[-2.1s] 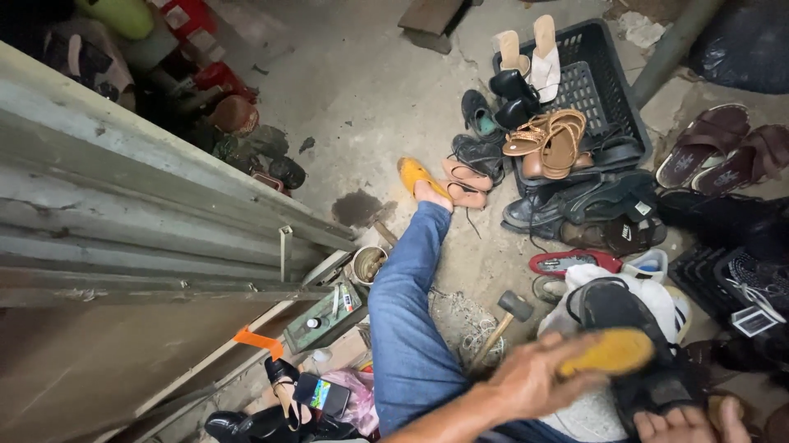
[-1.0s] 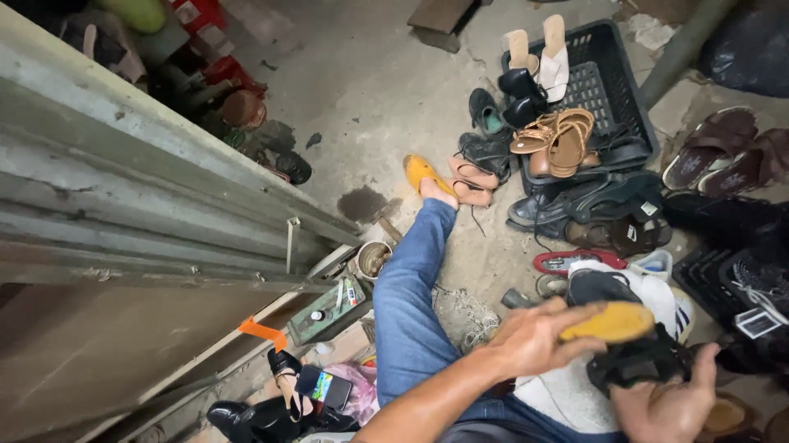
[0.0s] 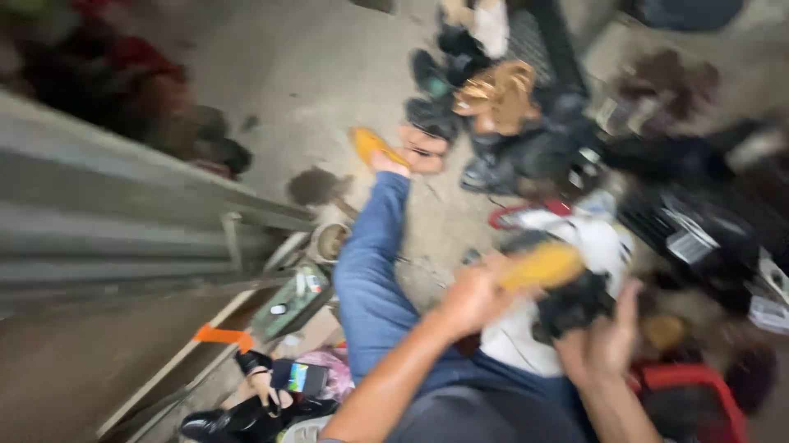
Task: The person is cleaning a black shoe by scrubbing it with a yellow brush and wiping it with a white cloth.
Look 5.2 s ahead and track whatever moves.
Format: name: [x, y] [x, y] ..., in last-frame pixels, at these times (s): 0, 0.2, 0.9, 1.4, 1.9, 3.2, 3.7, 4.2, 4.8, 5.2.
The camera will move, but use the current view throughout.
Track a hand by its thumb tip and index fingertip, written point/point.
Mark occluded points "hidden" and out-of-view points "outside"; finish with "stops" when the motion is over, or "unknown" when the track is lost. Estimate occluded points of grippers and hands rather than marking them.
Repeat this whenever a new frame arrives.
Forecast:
yellow shoe brush: [542, 267] [540, 269] [518, 250] [555, 301] [524, 265] [565, 307] [497, 249] [542, 276] [552, 294] [530, 290]
black lace-up sneaker: [561, 293] [569, 288] [568, 286] [565, 276] [594, 302] [608, 313] [602, 307] [606, 318] [595, 297] [577, 285]
left hand: [532, 290]/[530, 251] [527, 285]/[525, 250] [524, 282]/[521, 254] [545, 328]/[550, 285] [518, 290]/[514, 248] [542, 325]/[554, 279] [501, 271]/[493, 237] [534, 306]/[536, 261] [543, 325]/[542, 276] [524, 317]/[521, 273]
right hand: [635, 280]/[584, 253] [642, 278]/[576, 251] [647, 281]/[578, 252] [649, 281]/[594, 255] [554, 329]/[549, 304] [535, 329]/[546, 303] [552, 331]/[577, 309] [585, 352]/[577, 323] [565, 322]/[579, 353] [560, 316]/[568, 338]

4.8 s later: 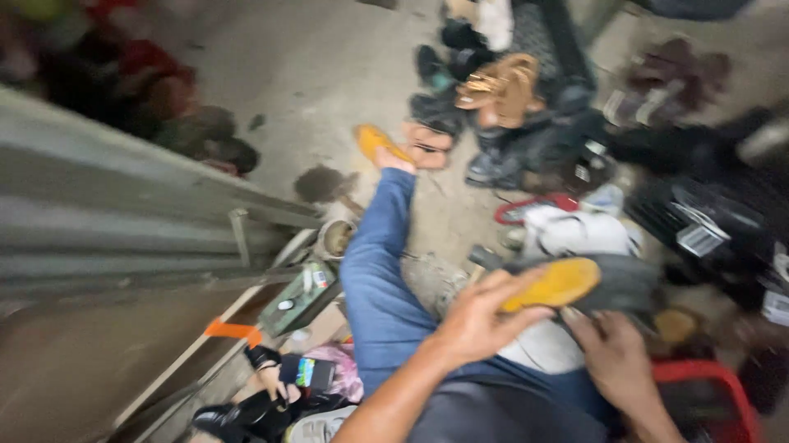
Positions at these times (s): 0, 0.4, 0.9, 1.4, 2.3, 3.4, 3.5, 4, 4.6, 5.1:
yellow shoe brush: [552, 284] [531, 281] [538, 298] [521, 240] [512, 242] [513, 236] [516, 252] [524, 273] [525, 291] [545, 286]
black lace-up sneaker: [598, 289] [579, 277] [571, 292] [541, 303] [545, 299] [564, 289] [587, 272] [603, 272] [614, 257] [604, 251]
left hand: [544, 316]/[542, 267] [525, 309]/[521, 264] [527, 320]/[522, 274] [522, 275]/[509, 228] [517, 276]/[502, 231] [515, 265]/[501, 219] [517, 277]/[505, 234] [522, 302]/[514, 255] [525, 316]/[516, 273] [543, 310]/[533, 267]
right hand: [568, 315]/[582, 346] [562, 308]/[570, 330] [583, 293]/[589, 299] [542, 306]/[565, 309] [537, 308]/[559, 302] [547, 308]/[562, 282] [565, 297]/[574, 285] [557, 295]/[587, 304] [567, 303]/[587, 315] [578, 304]/[591, 306]

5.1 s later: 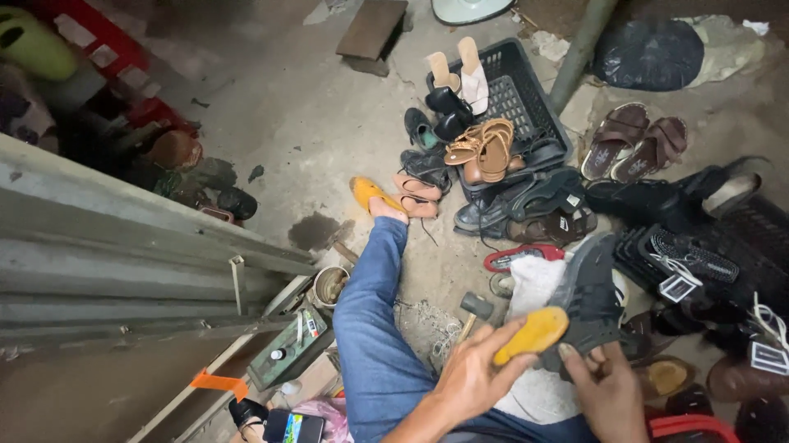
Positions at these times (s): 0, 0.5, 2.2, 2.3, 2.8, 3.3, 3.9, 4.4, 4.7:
yellow shoe brush: [531, 335] [526, 319] [540, 327] [540, 326] [541, 326] [527, 314] [548, 332] stops
black lace-up sneaker: [587, 302] [571, 320] [588, 334] [584, 333] [575, 338] [577, 332] [574, 335] [569, 328] [568, 325]
left hand: [530, 359]/[520, 316] [528, 346]/[519, 304] [535, 353]/[533, 309] [533, 348]/[532, 307] [531, 345]/[532, 302] [517, 338]/[516, 301] [534, 349]/[537, 309] [542, 356]/[547, 313] [537, 356]/[543, 312]
right hand: [567, 354]/[579, 356] [567, 350]/[569, 353] [623, 388]/[620, 372] [615, 387]/[612, 354] [599, 399]/[603, 359] [595, 360]/[621, 402] [623, 324]/[594, 311] [626, 320]/[593, 302] [624, 318]/[598, 298]

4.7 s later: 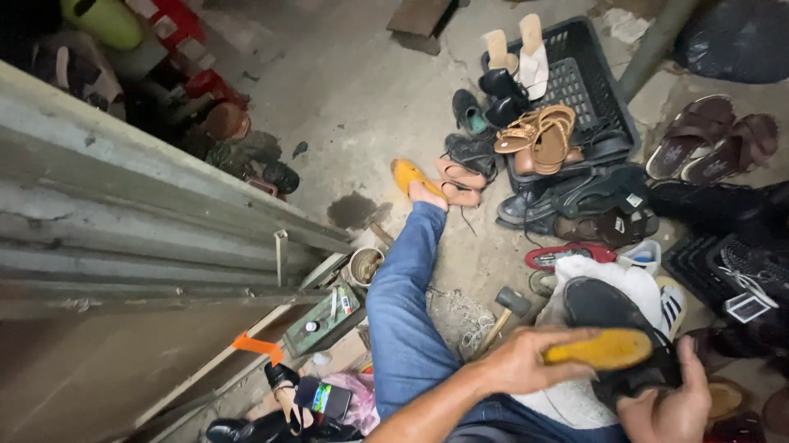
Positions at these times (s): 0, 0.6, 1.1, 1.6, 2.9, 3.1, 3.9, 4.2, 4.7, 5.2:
yellow shoe brush: [599, 349] [579, 316] [594, 335] [594, 344] [590, 329] [595, 338] [593, 329] [550, 265] [573, 289] [539, 287]
left hand: [582, 368]/[593, 322] [577, 351]/[576, 306] [581, 355]/[583, 311] [580, 364]/[587, 321] [578, 351]/[582, 308] [582, 362]/[592, 321] [582, 351]/[585, 305] [556, 301]/[546, 258] [568, 316]/[567, 279] [533, 310]/[518, 290]
right hand: [687, 339]/[657, 313] [703, 343]/[660, 309] stops

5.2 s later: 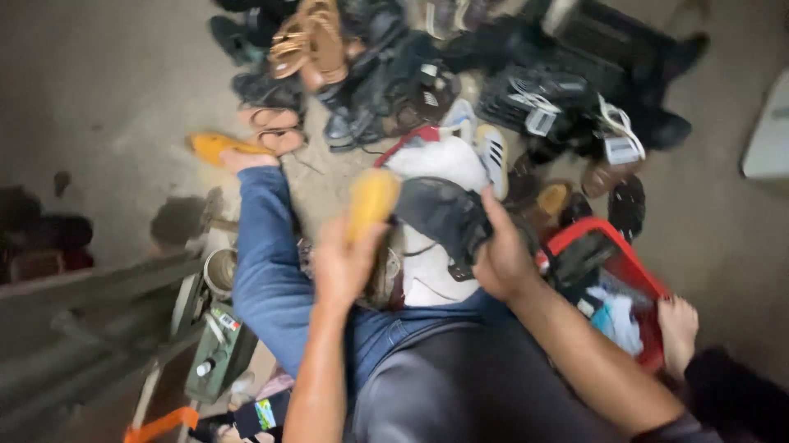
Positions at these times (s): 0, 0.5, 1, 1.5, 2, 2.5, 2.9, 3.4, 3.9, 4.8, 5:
yellow shoe brush: [371, 206] [271, 303] [257, 344] [254, 320] [254, 318] [256, 319] [250, 331] [255, 328] [256, 322] [242, 307] [245, 306]
black lace-up sneaker: [450, 221] [649, 193] [635, 229] [599, 228] [585, 257] [590, 260] [563, 251] hidden hidden hidden hidden
dark green-black shoe with tongue label: [401, 68] [401, 68] [401, 68] [401, 68] [401, 68] [401, 68] [401, 68] [401, 68] [401, 89] [436, 161] [426, 187]
left hand: [377, 230]/[357, 220] [271, 306]/[266, 288] [248, 340]/[236, 319] [248, 327]/[241, 310] [248, 321]/[243, 302] [249, 320]/[243, 301] [244, 332]/[237, 313] [241, 326]/[247, 311] [245, 330]/[248, 317] [244, 317]/[245, 310] [251, 316]/[250, 311]
right hand: [488, 181]/[449, 188] [635, 166]/[596, 169] [658, 207]/[620, 211] [649, 220]/[623, 219] [628, 249]/[635, 269] [630, 254]/[646, 266] [595, 216]/[613, 212] [418, 132]/[426, 131] [392, 112]/[395, 105] [478, 166]/[454, 157] [460, 234]/[465, 222]

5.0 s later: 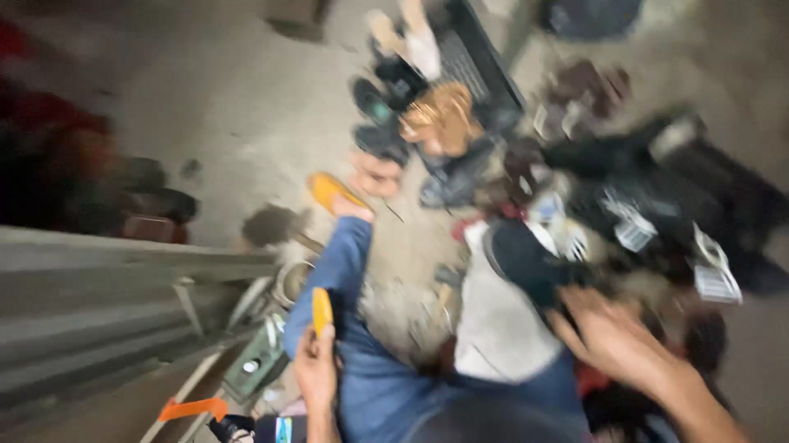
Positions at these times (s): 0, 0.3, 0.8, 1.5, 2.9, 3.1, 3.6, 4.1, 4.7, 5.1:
yellow shoe brush: [324, 317] [340, 315] [453, 271] [510, 295] [497, 310] [501, 313] [477, 296] [450, 275] [461, 284] [493, 334]
dark green-black shoe with tongue label: [533, 265] [529, 262] [538, 303] [544, 293] [533, 306] [531, 305] [520, 321] [522, 312] [527, 317] [532, 327]
left hand: [327, 329]/[325, 324] [346, 328]/[337, 315] [460, 288]/[443, 257] [518, 322]/[514, 286] [493, 324]/[483, 290] [496, 328]/[487, 289] [475, 317]/[468, 288] [465, 300]/[450, 268] [472, 309]/[462, 279] [490, 351]/[489, 310]
right hand: [553, 317]/[557, 308] [536, 314]/[536, 298] [553, 320]/[528, 308] [607, 275]/[546, 259] [585, 279]/[532, 266] [582, 281]/[531, 263] [505, 344]/[511, 305] [506, 318]/[497, 310] [553, 291]/[508, 284] [477, 362]/[481, 348]

